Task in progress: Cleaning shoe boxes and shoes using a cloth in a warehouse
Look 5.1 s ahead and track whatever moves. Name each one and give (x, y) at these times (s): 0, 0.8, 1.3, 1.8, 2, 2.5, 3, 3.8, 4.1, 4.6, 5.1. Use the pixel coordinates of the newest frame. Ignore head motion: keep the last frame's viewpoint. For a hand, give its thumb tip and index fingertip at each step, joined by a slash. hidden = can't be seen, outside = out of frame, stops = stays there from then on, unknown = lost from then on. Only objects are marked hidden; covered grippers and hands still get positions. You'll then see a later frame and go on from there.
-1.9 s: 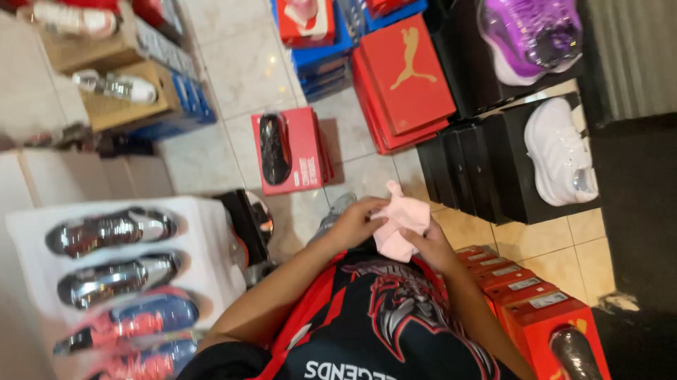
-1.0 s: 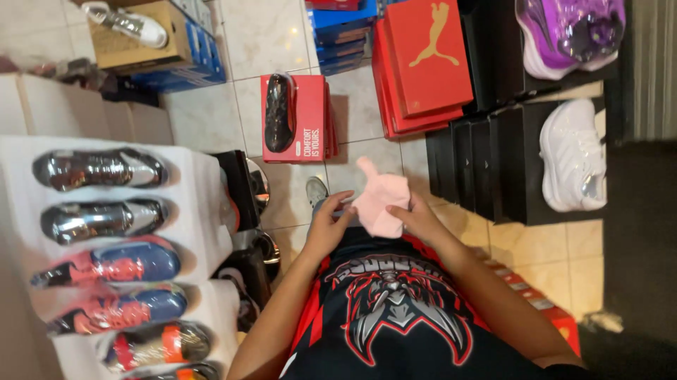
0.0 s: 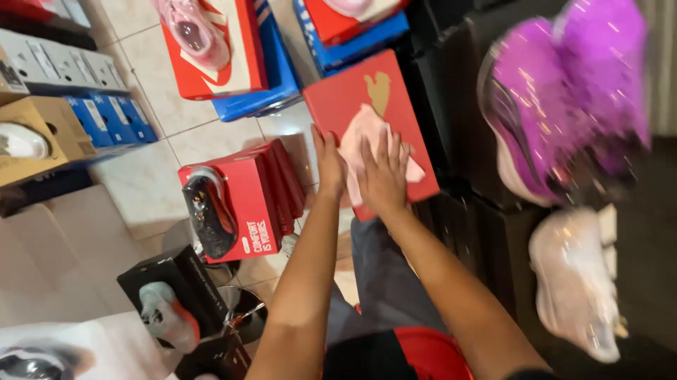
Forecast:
pink cloth: (372, 142) (392, 121) (367, 90) (403, 61) (347, 71) (311, 136) (315, 125) (379, 150) (359, 123) (417, 127) (385, 214)
red Puma shoe box with gold logo: (372, 132) (381, 138) (375, 141) (379, 148) (379, 146) (375, 143) (378, 144) (373, 126) stops
left hand: (325, 133)/(309, 128) (335, 119)/(318, 107) (372, 119)/(364, 92) (402, 67)/(394, 73) (341, 90)/(343, 97) (334, 156)/(328, 146) (328, 142)/(327, 138) (388, 175)/(386, 172) (352, 158)/(340, 133) (339, 158)/(319, 141) (336, 161)/(322, 143)
right hand: (359, 167)/(362, 138) (389, 134)/(407, 105) (396, 163)/(412, 138) (377, 184)/(408, 149) (377, 183)/(409, 147) (377, 179)/(410, 141) (378, 176)/(410, 142) (377, 189)/(387, 154) (361, 160)/(360, 132) (424, 126)/(417, 130) (399, 242)/(405, 219)

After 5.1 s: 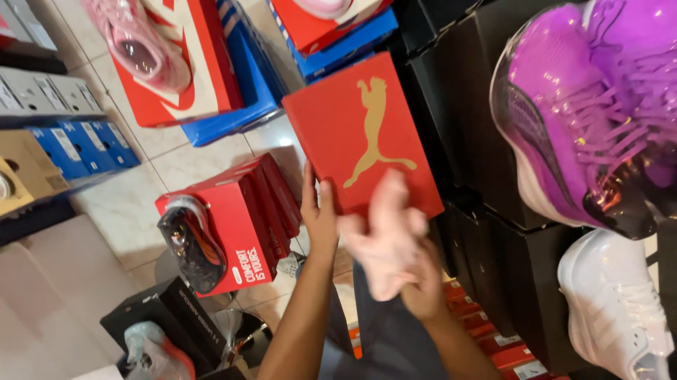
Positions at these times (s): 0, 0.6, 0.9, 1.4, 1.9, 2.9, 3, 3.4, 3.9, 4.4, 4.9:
pink cloth: (385, 237) (361, 187) (420, 123) (426, 206) (469, 221) (298, 253) (286, 269) (213, 331) (168, 300) (131, 350) (192, 306)
red Puma shoe box with gold logo: (363, 146) (354, 166) (369, 169) (378, 162) (379, 159) (350, 166) (342, 180) (272, 245) (259, 232) (204, 238) (196, 240)
black sneaker wrapped in plastic: (191, 244) (191, 244) (191, 244) (191, 244) (191, 244) (191, 244) (191, 244) (191, 244) (162, 243) (156, 254) (181, 260)
left hand: (324, 183)/(307, 162) (340, 207)/(336, 183) (449, 172)/(439, 116) (423, 233)/(437, 204) (456, 259)/(469, 245) (315, 212)/(310, 191) (300, 231)/(300, 212) (226, 326)/(234, 310) (179, 269)/(157, 259) (177, 290)/(149, 282) (202, 299)/(175, 276)
right hand: (404, 270)/(408, 242) (407, 268)/(427, 196) (468, 264)/(495, 192) (483, 268)/(508, 197) (485, 261)/(502, 197) (376, 209)/(400, 185) (379, 228)/(401, 197) (312, 294)/(320, 245) (293, 275)/(302, 234) (234, 274)/(250, 232) (261, 314)/(270, 265)

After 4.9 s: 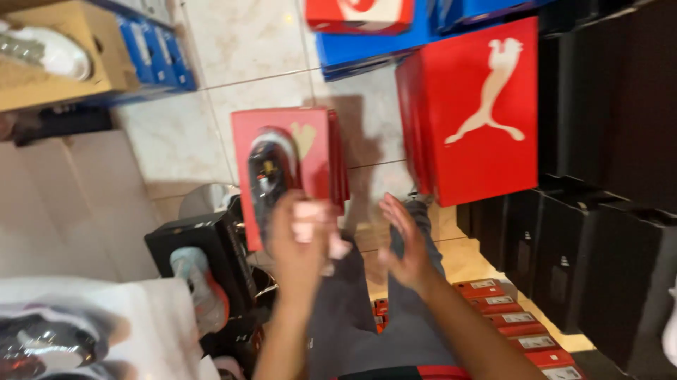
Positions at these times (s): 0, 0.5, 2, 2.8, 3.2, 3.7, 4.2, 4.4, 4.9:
pink cloth: (315, 227) (520, 126) (447, 68) (496, 68) (473, 75) (521, 160) (442, 231) (401, 252) (409, 176)
red Puma shoe box with white logo: (479, 111) (484, 101) (477, 133) (478, 137) (479, 138) (479, 132) stops
left hand: (327, 221)/(302, 192) (462, 119)/(420, 105) (435, 143)/(414, 131) (441, 141)/(419, 129) (439, 140)/(416, 129) (438, 141)/(418, 126) (439, 141)/(419, 125) (438, 158)/(420, 139) (412, 176)/(415, 177)
right hand: (374, 253)/(392, 204) (495, 141)/(537, 109) (417, 57)/(448, 85) (507, 67)/(518, 47) (477, 86)/(482, 51) (518, 157)/(523, 131) (445, 235)/(441, 231) (414, 250)/(411, 241) (463, 178)/(505, 132)

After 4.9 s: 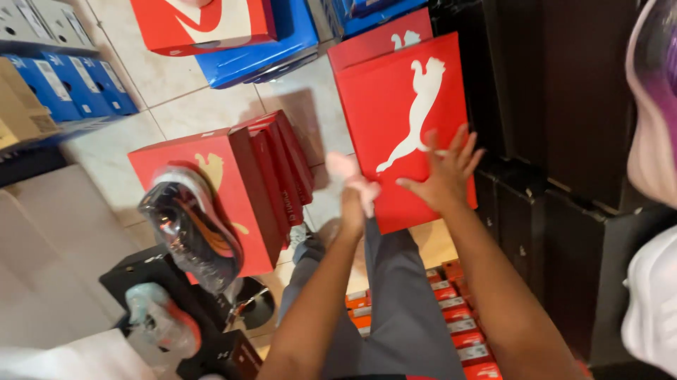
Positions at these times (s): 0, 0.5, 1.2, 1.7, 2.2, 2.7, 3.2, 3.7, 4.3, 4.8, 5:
pink cloth: (354, 182) (355, 169) (452, 88) (479, 87) (456, 197) (532, 128) (394, 212) (348, 185) (340, 124) (314, 221) (301, 320)
red Puma shoe box with white logo: (407, 132) (406, 132) (419, 126) (441, 131) (438, 128) (436, 130) (422, 128) (407, 122) (403, 147) (412, 229) (437, 318)
left hand: (357, 182)/(362, 181) (356, 164)/(363, 158) (466, 117)/(474, 115) (492, 95)/(499, 84) (460, 198)/(461, 194) (543, 168)/(541, 142) (394, 208)/(410, 193) (369, 142)/(342, 121) (372, 101)/(341, 72) (375, 212)/(357, 185) (376, 312)/(360, 260)
right hand: (401, 182)/(436, 128) (398, 182)/(426, 131) (475, 261)/(512, 202) (526, 260)/(571, 203) (517, 261)/(562, 202) (526, 256)/(573, 192) (448, 263)/(498, 204) (393, 196)/(405, 165) (425, 209)/(416, 202) (440, 277)/(436, 261) (465, 359)/(459, 335)

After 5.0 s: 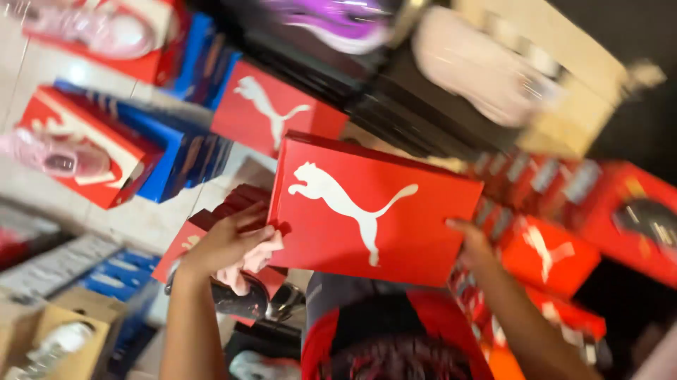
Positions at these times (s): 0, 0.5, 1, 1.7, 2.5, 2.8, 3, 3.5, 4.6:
pink cloth: (250, 262) (433, 300) (618, 216) (598, 83) (506, 120) (492, 129) (493, 127) (491, 142) (532, 120)
red Puma shoe box with white logo: (372, 211) (585, 329) outside outside (550, 123) (535, 129) (533, 129) (532, 137) (549, 139)
left hand: (278, 226)/(272, 212) (480, 275)/(460, 239) (654, 192)/(649, 200) (616, 70)/(607, 76) (522, 107)/(510, 111) (506, 116)/(495, 119) (510, 115)/(496, 117) (501, 130)/(489, 121) (538, 103)/(529, 107)
right hand: (448, 225)/(444, 215) (649, 350)/(631, 317) outside outside (571, 139)/(567, 142) (559, 140)/(557, 142) (553, 144)/(555, 146) (542, 151)/(561, 155) (544, 126)/(554, 142)

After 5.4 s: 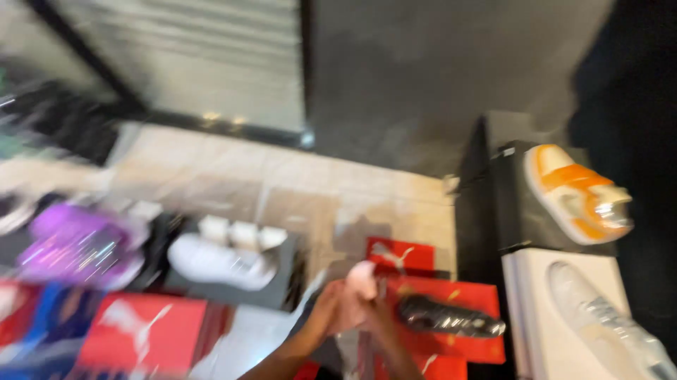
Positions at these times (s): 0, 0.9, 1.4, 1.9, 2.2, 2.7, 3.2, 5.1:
pink cloth: (354, 296) (187, 372) (164, 327) (169, 333) (119, 305) (92, 348) (121, 334) (174, 373)
red Puma shoe box with white logo: (140, 332) (140, 332) (140, 332) (131, 340) (127, 343) (138, 340) (150, 338) (142, 339)
left hand: (341, 289)/(346, 284) outside (150, 349)/(150, 368) (132, 357)/(122, 374) (125, 358)/(119, 366) (134, 362)/(132, 370) (149, 360)/(142, 369) outside/(160, 379)
right hand: (357, 297)/(359, 292) (192, 378)/(191, 355) (174, 319)/(169, 296) (175, 361)/(164, 347) (130, 317)/(113, 307) (73, 368)/(100, 359) (133, 350)/(121, 352) (188, 360)/(192, 370)

